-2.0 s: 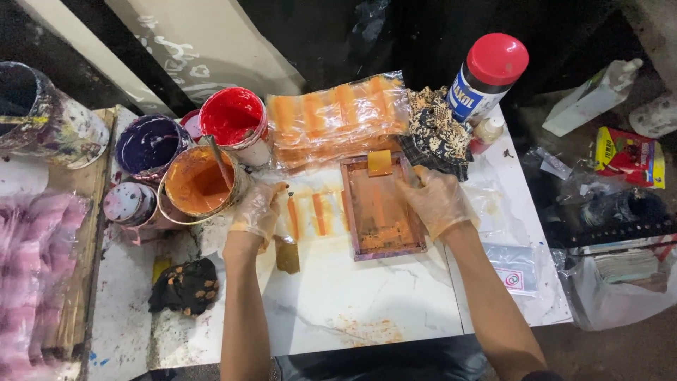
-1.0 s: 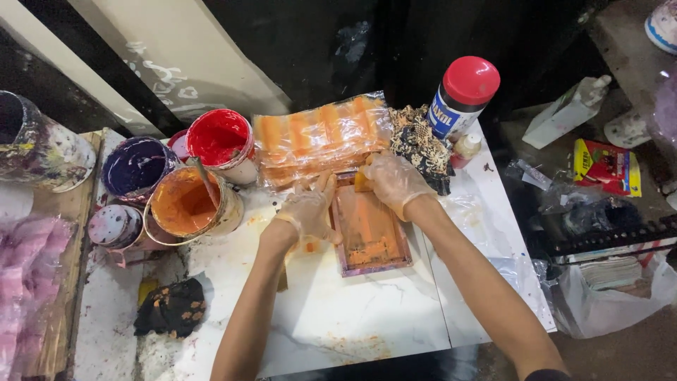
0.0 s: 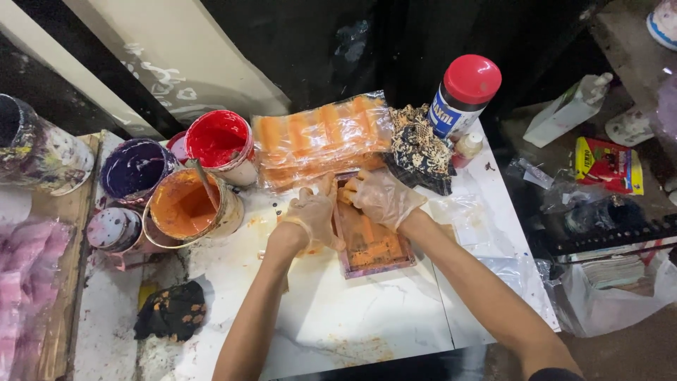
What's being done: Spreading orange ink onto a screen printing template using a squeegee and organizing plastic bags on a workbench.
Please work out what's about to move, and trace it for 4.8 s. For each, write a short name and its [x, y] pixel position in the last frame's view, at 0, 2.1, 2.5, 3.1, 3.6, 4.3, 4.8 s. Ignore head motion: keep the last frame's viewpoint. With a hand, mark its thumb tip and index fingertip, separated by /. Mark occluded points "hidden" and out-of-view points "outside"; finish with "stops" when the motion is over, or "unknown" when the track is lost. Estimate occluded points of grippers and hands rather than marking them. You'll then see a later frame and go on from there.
small yellow squeegee: [346, 195] [346, 193] [357, 215] [387, 201] [359, 226] [344, 193] [371, 235]
left hand: [343, 256]/[335, 181] [340, 256]/[338, 180] [341, 255]/[340, 185] [336, 261]/[338, 181] [336, 259]/[335, 181] [340, 234]/[341, 181] [341, 260]/[338, 181]
right hand: [353, 194]/[355, 200] [355, 201]/[354, 205] [364, 212]/[369, 215] [386, 215]/[387, 212] [397, 208]/[391, 207] [346, 198]/[346, 199] [379, 243]/[383, 245]

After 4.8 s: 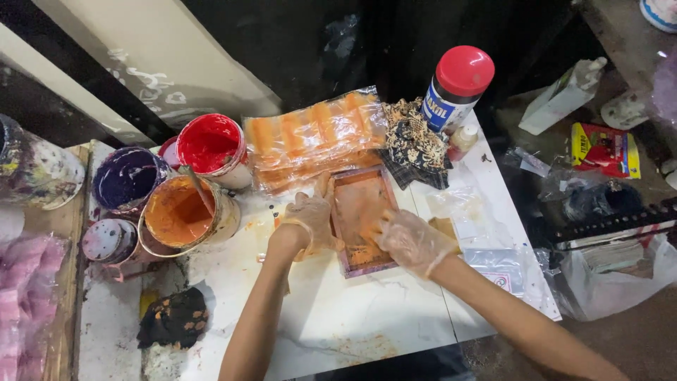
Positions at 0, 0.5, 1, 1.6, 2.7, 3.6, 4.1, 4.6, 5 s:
small yellow squeegee: [371, 232] [372, 186] [354, 238] [341, 194] [365, 184] [343, 194] [366, 224] [379, 219] [364, 189]
left hand: [343, 259]/[336, 179] [336, 241]/[333, 179] [338, 237]/[333, 179] [343, 256]/[330, 182] [339, 257]/[330, 183] [331, 242]/[338, 185] [340, 259]/[335, 185] [340, 260]/[335, 184] [330, 243]/[339, 182]
right hand: [379, 239]/[384, 241] [374, 195]/[373, 194] [356, 222]/[364, 213] [346, 192]/[348, 205] [365, 193]/[363, 196] [348, 200]/[346, 198] [365, 226]/[368, 231] [384, 220]/[385, 231] [367, 200]/[370, 203]

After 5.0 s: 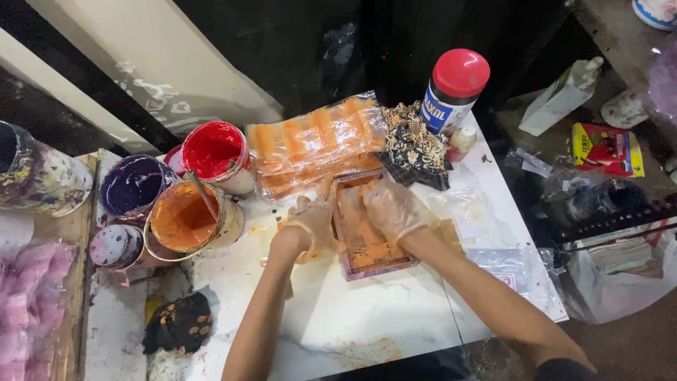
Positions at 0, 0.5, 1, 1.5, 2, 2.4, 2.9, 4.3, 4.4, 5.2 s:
wooden screen printing frame: [371, 224] [372, 223] [375, 224] [373, 222] [374, 223] [374, 225] [374, 225] [374, 222] [375, 223] [405, 212]
small yellow squeegee: [367, 193] [360, 240] [356, 184] [363, 206] [376, 252] [379, 220] [362, 178] [315, 291] stops
left hand: [335, 243]/[343, 183] [347, 258]/[339, 183] [341, 260]/[340, 183] [330, 220]/[349, 180] [343, 256]/[344, 183] [345, 257]/[340, 183] [345, 256]/[336, 184] [302, 232]/[298, 203] [291, 239]/[286, 223] [307, 218]/[312, 180]
right hand: [371, 204]/[374, 206] [358, 241]/[360, 238] [363, 188]/[362, 191] [371, 214]/[376, 221] [384, 252]/[387, 258] [387, 223]/[387, 226] [369, 173]/[364, 170] [391, 198]/[399, 202] [388, 200]/[397, 204] [415, 185]/[411, 173]

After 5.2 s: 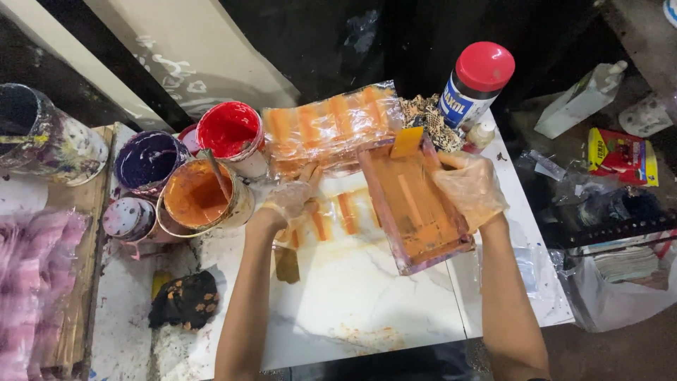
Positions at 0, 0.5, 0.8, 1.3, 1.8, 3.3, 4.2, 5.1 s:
wooden screen printing frame: [415, 203] [371, 286] stops
clear plastic bag with orange stripes: [333, 215] [339, 211] [337, 210] [338, 208] [344, 208] [334, 116] [338, 113] [329, 115]
left hand: [315, 205]/[322, 167] [311, 207]/[322, 166] [314, 205]/[322, 166] [311, 193]/[314, 170] [300, 207]/[311, 184] [275, 97]/[283, 81] [269, 77]/[270, 75] [332, 102]/[325, 121]
right hand: [427, 177]/[424, 164] [351, 247]/[354, 249] [364, 207]/[359, 205] [389, 193]/[381, 186] [397, 183]/[394, 184] [398, 89]/[402, 69] [404, 77]/[408, 60] [368, 68]/[359, 94]

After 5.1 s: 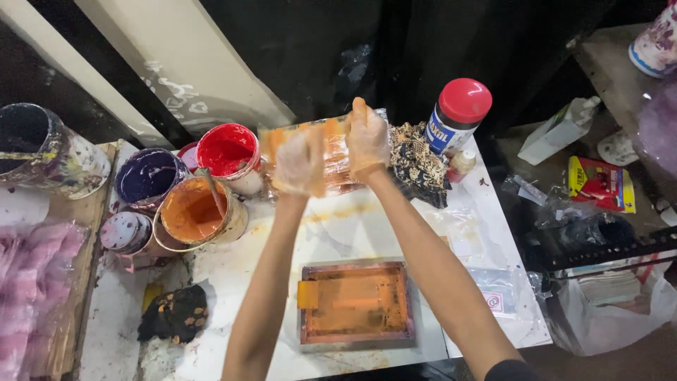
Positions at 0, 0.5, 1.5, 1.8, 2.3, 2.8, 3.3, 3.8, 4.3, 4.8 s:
black and cream patterned rag: [417, 158] [417, 158] [426, 167] [373, 169] [312, 187] [274, 154] [269, 151] [269, 165] [264, 167] [250, 196]
left hand: [323, 132]/[316, 149] [352, 190]/[359, 185] [360, 206]/[365, 146] [360, 191]/[362, 146] [329, 169]/[334, 152] [329, 166]/[299, 137] [283, 125]/[291, 142] [291, 146]/[310, 134] [310, 155]/[314, 147] [289, 206]/[270, 186]
right hand: [357, 103]/[348, 125] [332, 117]/[353, 100] [455, 156]/[454, 151] [367, 167]/[365, 174] [337, 162]/[340, 169] [320, 169]/[317, 158] [300, 201]/[294, 197] [287, 206]/[293, 214] [306, 186]/[310, 190] [378, 120]/[366, 147]

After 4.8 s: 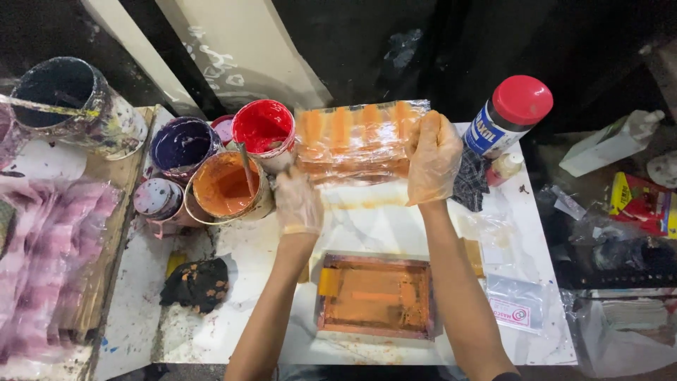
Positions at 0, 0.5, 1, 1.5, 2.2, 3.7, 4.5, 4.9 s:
wooden screen printing frame: [376, 296] [376, 296] [376, 296] [376, 296] [376, 296] [376, 296] [370, 312] [370, 311]
black and cream patterned rag: [291, 175] [297, 195] [389, 181] [340, 194] [331, 194] [304, 199] [359, 234] [395, 219]
left hand: [317, 189]/[301, 167] [330, 205]/[330, 197] [425, 206]/[418, 202] [353, 211]/[352, 208] [356, 213]/[349, 209] [339, 205]/[328, 202] [383, 261]/[381, 250] [400, 263]/[401, 248]
right hand: [432, 109]/[414, 137] [445, 105]/[424, 138] [452, 103]/[430, 139] [456, 103]/[431, 138] [442, 103]/[428, 144] [399, 123]/[399, 150] [399, 126]/[398, 150] [394, 128]/[398, 149]

